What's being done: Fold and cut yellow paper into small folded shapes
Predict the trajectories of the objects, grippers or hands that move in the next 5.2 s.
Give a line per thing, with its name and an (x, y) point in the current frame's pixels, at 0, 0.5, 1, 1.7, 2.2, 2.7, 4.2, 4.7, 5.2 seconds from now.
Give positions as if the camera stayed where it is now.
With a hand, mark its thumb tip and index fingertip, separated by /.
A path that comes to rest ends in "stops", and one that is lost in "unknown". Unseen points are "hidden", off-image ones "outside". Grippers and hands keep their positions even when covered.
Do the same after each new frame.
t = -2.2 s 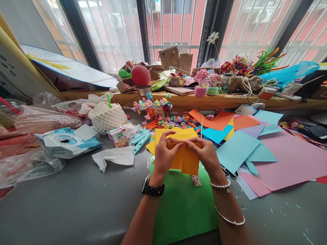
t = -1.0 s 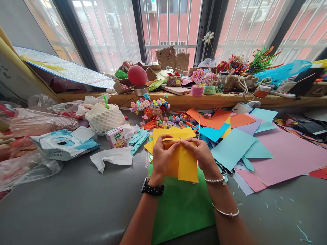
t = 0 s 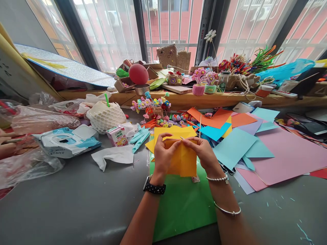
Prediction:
yellow paper piece: (189, 159) (191, 157) (190, 154) (192, 155) (192, 154) (191, 153) (190, 148) stops
yellow paper piece: (174, 158) (176, 159) (176, 159) (176, 158) (176, 157) (175, 154) (174, 150) stops

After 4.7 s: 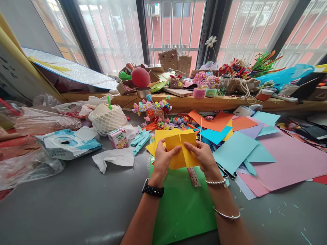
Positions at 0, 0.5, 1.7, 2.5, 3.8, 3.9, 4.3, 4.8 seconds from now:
yellow paper piece: (190, 150) (190, 150) (187, 146) (196, 139) (177, 146) (177, 147) (178, 146) (180, 148)
yellow paper piece: (175, 152) (176, 152) (174, 151) (170, 152) (171, 159) stops
left hand: (181, 146)/(171, 139) (182, 148)/(174, 140) (181, 149)/(174, 140) (173, 145)/(163, 137) (177, 146)/(177, 148) (177, 145)/(178, 148) (176, 142)/(182, 147) (178, 145)/(179, 151)
right hand: (185, 143)/(185, 143) (186, 144)/(185, 143) (185, 146)/(184, 145) (195, 137)/(193, 137) (182, 145)/(178, 143) (182, 145)/(178, 143) (180, 148)/(179, 141) (185, 143)/(182, 142)

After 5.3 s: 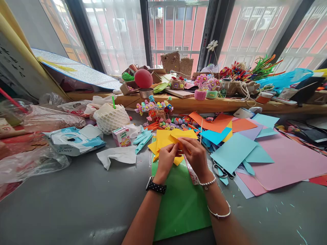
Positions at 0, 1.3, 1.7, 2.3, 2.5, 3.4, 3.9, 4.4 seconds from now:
yellow paper piece: (177, 142) (187, 150) (187, 151) (188, 152) (188, 152) (187, 154) (183, 148) (183, 149)
left hand: (180, 144)/(182, 150) (191, 151)/(188, 157) (192, 153)/(192, 153) (191, 154)/(192, 154) (191, 155)/(193, 155) (187, 150)/(187, 151) (182, 145)/(182, 146) (182, 145)/(182, 147)
right hand: (183, 145)/(177, 139) (187, 140)/(184, 143) (187, 139)/(185, 142) (188, 140)/(186, 141) (189, 140)/(187, 140) (186, 141)/(186, 143) (186, 141)/(184, 143) (184, 142)/(184, 145)

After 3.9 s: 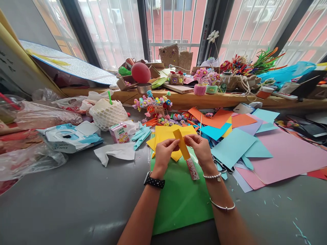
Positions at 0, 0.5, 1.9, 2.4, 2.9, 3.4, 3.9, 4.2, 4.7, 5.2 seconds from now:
yellow paper piece: (182, 144) (182, 145) (176, 137) (170, 139) (162, 136) (174, 137) (179, 141) (179, 139) stops
left hand: (181, 141)/(181, 142) (180, 141)/(181, 143) (177, 140)/(176, 141) (174, 138)/(173, 135) (168, 135)/(164, 129) (176, 140)/(170, 126) (179, 143)/(180, 143) (176, 140)/(177, 141) (171, 138)/(171, 138) (174, 139)/(176, 134)
right hand: (185, 137)/(183, 139) (183, 138)/(182, 140) (182, 140)/(180, 142) (180, 142)/(179, 144) (187, 138)/(185, 139) (186, 139)/(184, 139) (182, 142)/(181, 143) (186, 138)/(184, 139) (191, 136)/(189, 137) (187, 138)/(185, 139)

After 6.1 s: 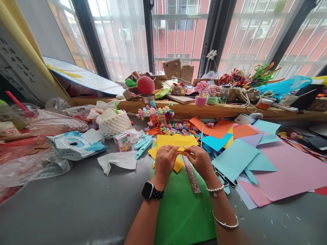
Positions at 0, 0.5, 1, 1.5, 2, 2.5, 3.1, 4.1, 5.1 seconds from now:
left hand: (178, 152)/(179, 148) (173, 150)/(174, 151) (168, 148)/(170, 147) (173, 151)/(175, 151) (171, 150)/(173, 149) (174, 152)/(175, 151) (172, 150)/(174, 149) (176, 150)/(177, 151) (182, 155)/(183, 146)
right hand: (184, 152)/(183, 153) (198, 145)/(196, 146) (186, 151)/(184, 152) (197, 146)/(195, 147) (184, 151)/(183, 152) (186, 149)/(184, 149) (185, 149)/(183, 150) (192, 144)/(190, 145) (185, 147)/(184, 150)

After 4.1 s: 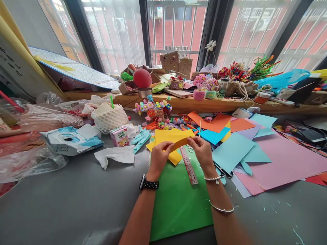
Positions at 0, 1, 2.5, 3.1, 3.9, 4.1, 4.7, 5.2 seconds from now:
yellow paper piece: (179, 144) (177, 146) (177, 153) (175, 151) (178, 157) (178, 156) (176, 160) (176, 160)
left hand: (174, 144)/(175, 145) (180, 149)/(181, 140) (177, 145)/(177, 147) (173, 142)/(172, 147) (180, 148)/(179, 151) (181, 148)/(179, 151) (181, 150)/(177, 155) (181, 149)/(178, 156)
right hand: (190, 138)/(188, 139) (183, 141)/(182, 144) (183, 142)/(181, 138) (181, 146)/(173, 137) (182, 143)/(180, 144) (182, 143)/(181, 144) (183, 144)/(181, 145) (181, 145)/(180, 148)

